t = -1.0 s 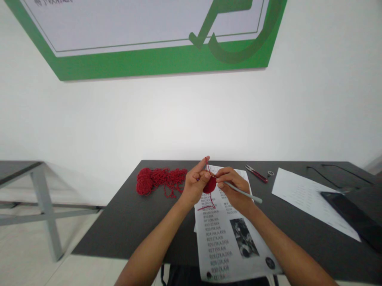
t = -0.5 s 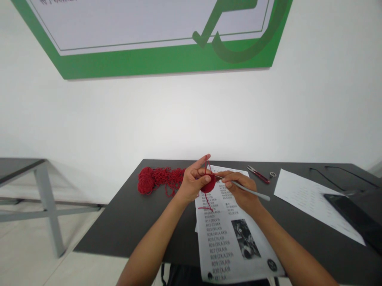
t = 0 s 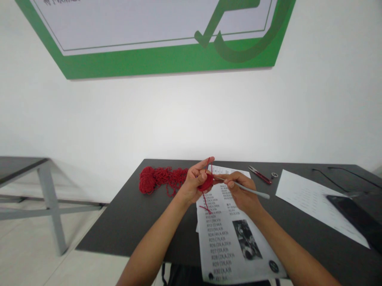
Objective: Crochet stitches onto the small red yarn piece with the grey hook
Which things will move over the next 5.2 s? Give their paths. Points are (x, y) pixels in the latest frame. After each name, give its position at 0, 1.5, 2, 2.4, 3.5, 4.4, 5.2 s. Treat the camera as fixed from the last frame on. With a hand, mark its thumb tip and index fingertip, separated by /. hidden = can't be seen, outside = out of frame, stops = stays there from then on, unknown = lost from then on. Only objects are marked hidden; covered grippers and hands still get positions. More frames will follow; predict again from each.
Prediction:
small red crochet piece: (207, 183) (219, 183) (223, 187) (222, 186) (218, 181) (209, 174) (216, 180)
grey crochet hook: (244, 188) (246, 184) (255, 173) (259, 178) (250, 194) (241, 193) (241, 194)
left hand: (207, 175)/(213, 159) (218, 177)/(213, 158) (221, 180)/(214, 158) (221, 180)/(212, 156) (214, 173)/(214, 161) (211, 170)/(201, 153) (218, 175)/(212, 160)
right hand: (227, 183)/(225, 184) (224, 178)/(225, 175) (237, 174)/(232, 176) (233, 175)/(231, 178) (224, 180)/(220, 177) (222, 181)/(217, 174) (221, 176)/(218, 174)

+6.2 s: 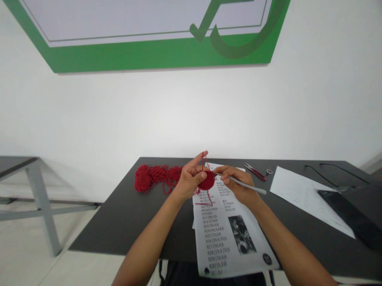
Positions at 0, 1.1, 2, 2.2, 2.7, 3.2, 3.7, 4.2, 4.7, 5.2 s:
small red crochet piece: (207, 180) (212, 179) (217, 180) (217, 180) (215, 179) (213, 177) (205, 172) (204, 171) (211, 176) (211, 178)
grey crochet hook: (242, 184) (237, 177) (248, 167) (248, 168) (239, 189) (244, 183) (228, 193) (237, 181) (237, 183) (239, 188)
left hand: (207, 175)/(205, 152) (214, 175)/(209, 154) (218, 176)/(210, 155) (217, 176)/(210, 156) (215, 175)/(212, 157) (212, 169)/(207, 156) (205, 167)/(202, 152) (203, 165)/(203, 154) (211, 172)/(211, 159) (210, 170)/(210, 158)
right hand: (223, 180)/(220, 181) (230, 169)/(226, 173) (232, 165)/(227, 169) (230, 166)/(227, 170) (220, 179)/(215, 177) (223, 175)/(217, 175) (212, 179)/(209, 180) (223, 171)/(219, 175) (218, 173)/(212, 174) (220, 177)/(213, 176)

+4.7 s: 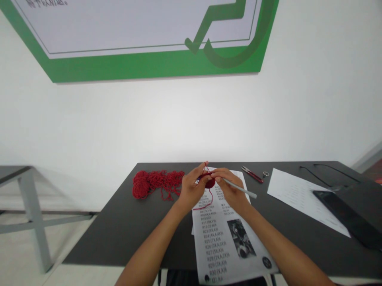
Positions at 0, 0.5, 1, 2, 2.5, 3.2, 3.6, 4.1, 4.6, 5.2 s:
grey crochet hook: (235, 186) (236, 191) (233, 200) (237, 191) (238, 189) (237, 193) (235, 183) (238, 188) stops
left hand: (209, 176)/(209, 164) (207, 174)/(208, 162) (212, 177)/(208, 163) (213, 183)/(210, 163) (206, 183)/(207, 161) (199, 176)/(206, 162) (200, 176)/(208, 164) (218, 182)/(213, 165) (203, 174)/(209, 165) (205, 175)/(206, 170)
right hand: (216, 177)/(210, 178) (218, 180)/(211, 180) (218, 182)/(211, 180) (219, 184)/(215, 185) (220, 186)/(218, 187) (220, 186)/(217, 187) (228, 176)/(223, 183) (218, 176)/(216, 176) (213, 179)/(213, 180) (215, 178)/(214, 180)

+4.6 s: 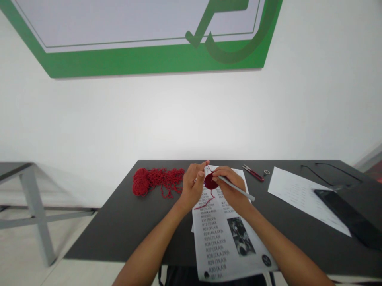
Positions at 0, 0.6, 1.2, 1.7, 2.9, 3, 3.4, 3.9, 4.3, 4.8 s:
small red crochet piece: (211, 182) (212, 182) (216, 178) (222, 170) (222, 171) (221, 172) (214, 177) (209, 184) (212, 179) (207, 184)
grey crochet hook: (235, 187) (236, 186) (238, 183) (244, 178) (231, 188) (231, 188) (227, 195) (217, 199) (222, 195) (215, 201)
left hand: (203, 172)/(209, 163) (205, 173)/(206, 168) (202, 166)/(209, 159) (194, 162)/(218, 173) (183, 157)/(185, 166) (188, 159)/(186, 168) (186, 156)/(204, 162) (167, 157)/(194, 152) (178, 161)/(205, 162) (163, 157)/(191, 157)
right hand: (214, 178)/(213, 178) (215, 176)/(214, 178) (219, 171)/(219, 172) (227, 165)/(227, 165) (223, 174)/(216, 170) (223, 174)/(215, 171) (215, 179)/(208, 178) (207, 186)/(201, 187) (214, 181)/(206, 179) (205, 187)/(200, 188)

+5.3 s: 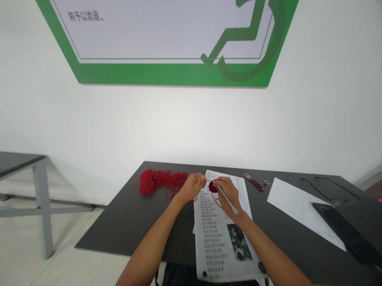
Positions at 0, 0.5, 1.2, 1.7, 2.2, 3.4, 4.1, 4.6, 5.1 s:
small red crochet piece: (213, 187) (215, 186) (220, 190) (220, 187) (221, 189) (219, 187) (211, 182) (206, 177) (209, 180)
grey crochet hook: (226, 197) (231, 193) (242, 188) (243, 190) (246, 185) (252, 189) (245, 197) (232, 200) (241, 186)
left hand: (205, 176)/(204, 189) (216, 178)/(217, 174) (218, 183)/(217, 169) (221, 182)/(218, 170) (221, 183)/(219, 172) (220, 186)/(221, 173) (221, 182)/(217, 171) (211, 176)/(211, 171) (213, 178)/(213, 168)
right hand: (217, 185)/(212, 184) (217, 181)/(217, 182) (225, 183)/(222, 182) (223, 181)/(223, 180) (228, 180)/(223, 180) (229, 183)/(225, 185) (223, 187)/(218, 184) (216, 186)/(214, 187) (226, 179)/(221, 183)

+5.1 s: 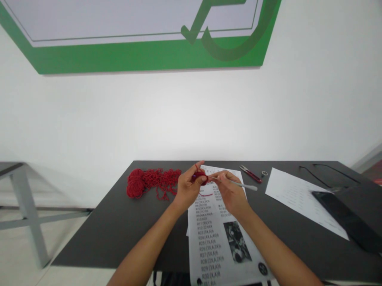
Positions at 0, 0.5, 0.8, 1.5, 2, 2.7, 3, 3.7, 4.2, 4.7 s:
small red crochet piece: (201, 178) (205, 181) (206, 183) (204, 188) (201, 185) (199, 184) (197, 183) (208, 183) stops
grey crochet hook: (236, 183) (236, 195) (238, 189) (235, 191) (238, 189) (236, 190) (235, 188) (239, 176) (244, 176) (244, 183)
left hand: (205, 175)/(205, 164) (207, 176)/(205, 163) (207, 177)/(204, 163) (208, 184)/(205, 161) (202, 182)/(204, 165) (197, 179)/(203, 167) (196, 180)/(203, 170) (214, 181)/(211, 169) stops
right hand: (219, 175)/(213, 180) (215, 184)/(207, 181) (216, 181)/(209, 181) (214, 185)/(212, 186) (218, 186)/(214, 187) (219, 184)/(216, 186) (220, 182)/(216, 186) (223, 173)/(219, 173) (222, 173)/(220, 176) (219, 178)/(216, 180)

